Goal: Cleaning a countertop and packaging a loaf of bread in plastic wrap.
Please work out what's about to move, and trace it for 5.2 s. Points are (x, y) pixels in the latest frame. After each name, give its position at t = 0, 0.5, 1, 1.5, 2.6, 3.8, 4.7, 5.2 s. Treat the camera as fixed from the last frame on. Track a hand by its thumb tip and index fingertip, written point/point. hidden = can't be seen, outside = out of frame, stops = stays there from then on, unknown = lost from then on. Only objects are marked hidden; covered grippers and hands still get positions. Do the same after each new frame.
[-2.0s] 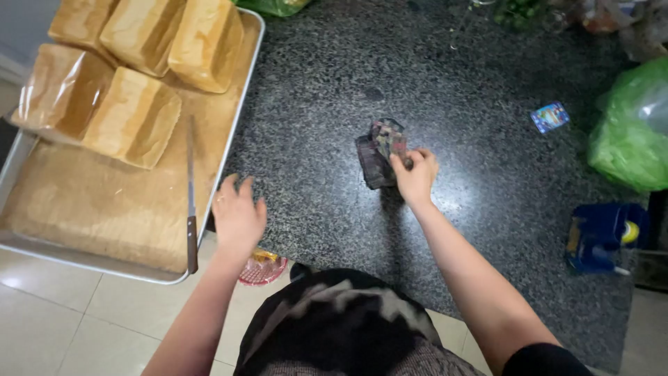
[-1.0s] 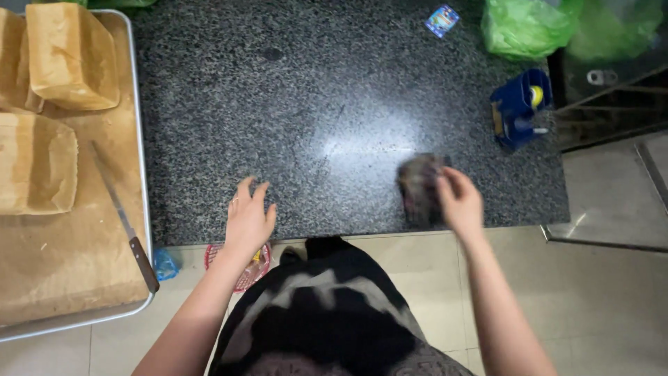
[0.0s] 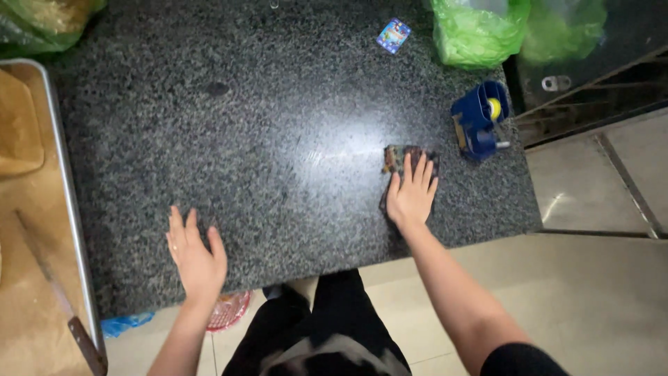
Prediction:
dark patterned cleaning cloth: (409, 167) (409, 114) (419, 107) (413, 100) (298, 105) (316, 114) (324, 201) (332, 115)
small blue packet: (394, 35) (394, 35) (408, 24) (430, 30) stops
left hand: (214, 231)/(194, 211) (345, 130)/(354, 115) (403, 48)/(407, 35) (356, 67)/(358, 36) (255, 156)/(222, 126) (261, 157)/(226, 126) (257, 161)/(230, 136) (258, 155)/(228, 128)
right hand: (395, 174)/(408, 155) (397, 126)/(403, 104) (405, 122)/(413, 97) (399, 114)/(409, 89) (296, 127)/(278, 106) (315, 131)/(305, 109) (318, 225)/(308, 199) (327, 135)/(325, 114)

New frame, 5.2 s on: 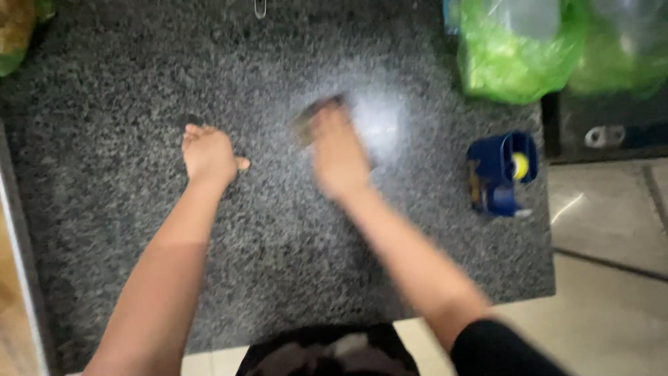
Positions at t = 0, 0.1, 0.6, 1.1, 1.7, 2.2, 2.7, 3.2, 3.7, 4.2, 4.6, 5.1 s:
dark patterned cleaning cloth: (324, 123) (290, 166) (321, 32) outside (66, 91) (39, 140) (106, 11) outside (38, 248) (127, 314) (330, 153) (178, 293)
left hand: (241, 163)/(208, 132) (240, 164)/(203, 128) (242, 160)/(205, 123) (125, 241)/(59, 226) (125, 250)/(66, 232) (130, 248)/(68, 229) (126, 248)/(67, 230) (118, 250)/(59, 231) (85, 276)/(45, 278) (82, 349)/(74, 323) (113, 325)/(93, 308) (87, 334)/(83, 311)
right hand: (317, 146)/(316, 121) (283, 188)/(276, 158) (308, 50)/(313, 21) (182, 15)/outside (71, 96)/(46, 91) (52, 128)/(21, 138) (123, 18)/(102, 15) outside (53, 266)/(17, 280) (125, 294)/(105, 325) (333, 153)/(322, 134) (198, 307)/(168, 292)

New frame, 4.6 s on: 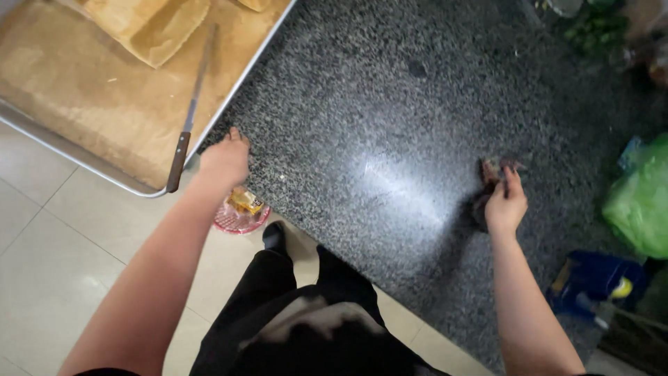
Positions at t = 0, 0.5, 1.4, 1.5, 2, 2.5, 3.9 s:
dark patterned cleaning cloth: (497, 182) (330, 182) (473, 293) (471, 289) (285, 191) (468, 262) (348, 182)
left hand: (241, 165)/(239, 143) (233, 156)/(238, 138) (258, 150)/(265, 133) (259, 150)/(271, 135) (261, 144)/(264, 128) (273, 141)/(270, 118) (258, 164)/(270, 106)
right hand: (500, 184)/(507, 165) (330, 204)/(327, 176) (464, 299)/(478, 286) (458, 293)/(472, 283) (281, 227)/(279, 195) (450, 268)/(477, 256) (354, 197)/(344, 179)

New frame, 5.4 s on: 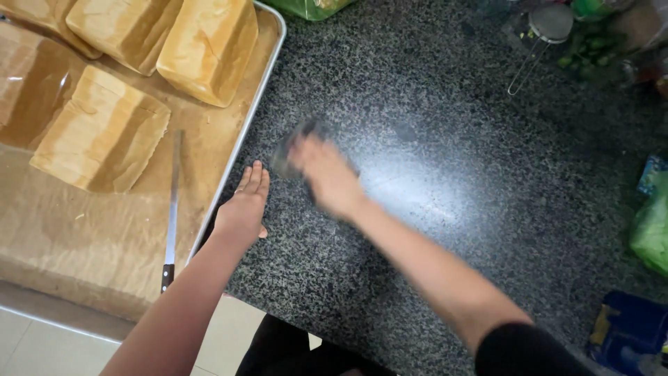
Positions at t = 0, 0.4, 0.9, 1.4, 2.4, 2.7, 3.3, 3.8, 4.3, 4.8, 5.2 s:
dark patterned cleaning cloth: (301, 149) (428, 80) (277, 85) (219, 307) (297, 320) (320, 335) (398, 275) (351, 320) (537, 275) (246, 331) (541, 276)
left hand: (258, 234)/(263, 172) (257, 232)/(263, 173) (253, 227)/(258, 166) (236, 220)/(243, 207) (268, 254)/(274, 230) (257, 247)/(269, 226) (264, 260)/(275, 232) (279, 230)/(289, 204) (268, 237)/(277, 208) (269, 223)/(278, 193) (281, 231)/(280, 178)
right hand: (313, 163)/(291, 144) (418, 92)/(427, 65) (281, 105)/(269, 84) (220, 317)/(199, 314) (296, 343)/(275, 330) (339, 360)/(323, 335) (394, 301)/(389, 280) (367, 346)/(358, 316) (527, 273)/(538, 260) (272, 327)/(243, 326) (537, 284)/(541, 261)

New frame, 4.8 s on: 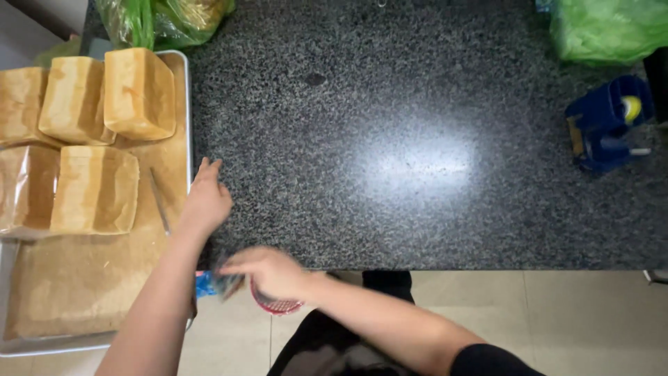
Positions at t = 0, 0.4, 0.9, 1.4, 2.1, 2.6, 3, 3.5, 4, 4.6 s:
dark patterned cleaning cloth: (232, 276) (475, 133) (382, 79) (270, 249) (304, 58) (231, 314) (288, 218) outside outside outside
left hand: (218, 190)/(218, 167) (249, 204)/(229, 164) (240, 205)/(233, 166) (237, 186)/(218, 145) (234, 200)/(220, 156) (160, 155)/(156, 138) (225, 186)/(214, 169) (282, 207)/(241, 178) (271, 200)/(229, 173) (229, 197)/(218, 172)
right hand: (254, 267)/(223, 269) (476, 136)/(467, 114) (378, 80)/(364, 70) (284, 230)/(250, 236) (294, 54)/(280, 38) (217, 292)/(201, 307) (274, 214)/(247, 209) outside (283, 121)/(276, 99) (249, 145)/(221, 158)

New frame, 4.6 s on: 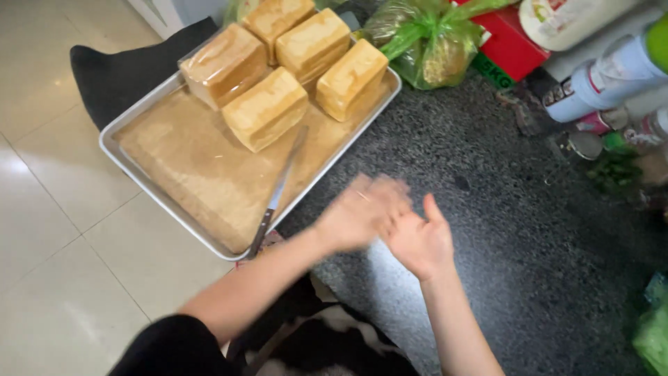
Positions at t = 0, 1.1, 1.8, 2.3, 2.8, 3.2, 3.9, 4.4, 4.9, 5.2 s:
loaf of bread: (265, 109) (245, 96) (487, 261) (503, 298) (502, 299) (501, 303) (528, 287) stops
left hand: (397, 220)/(408, 197) (202, 95)/(214, 109) (431, 248)/(436, 256) (447, 273)/(438, 274) (500, 254)/(480, 264) (494, 254)/(490, 272) (647, 329)/(628, 329) (636, 339)/(624, 329) outside outside
right hand: (432, 195)/(405, 185) (260, 78)/(271, 70) (509, 294)/(513, 279) (533, 339)/(537, 327) (587, 343)/(529, 321) (566, 321)/(513, 292) outside outside outside outside

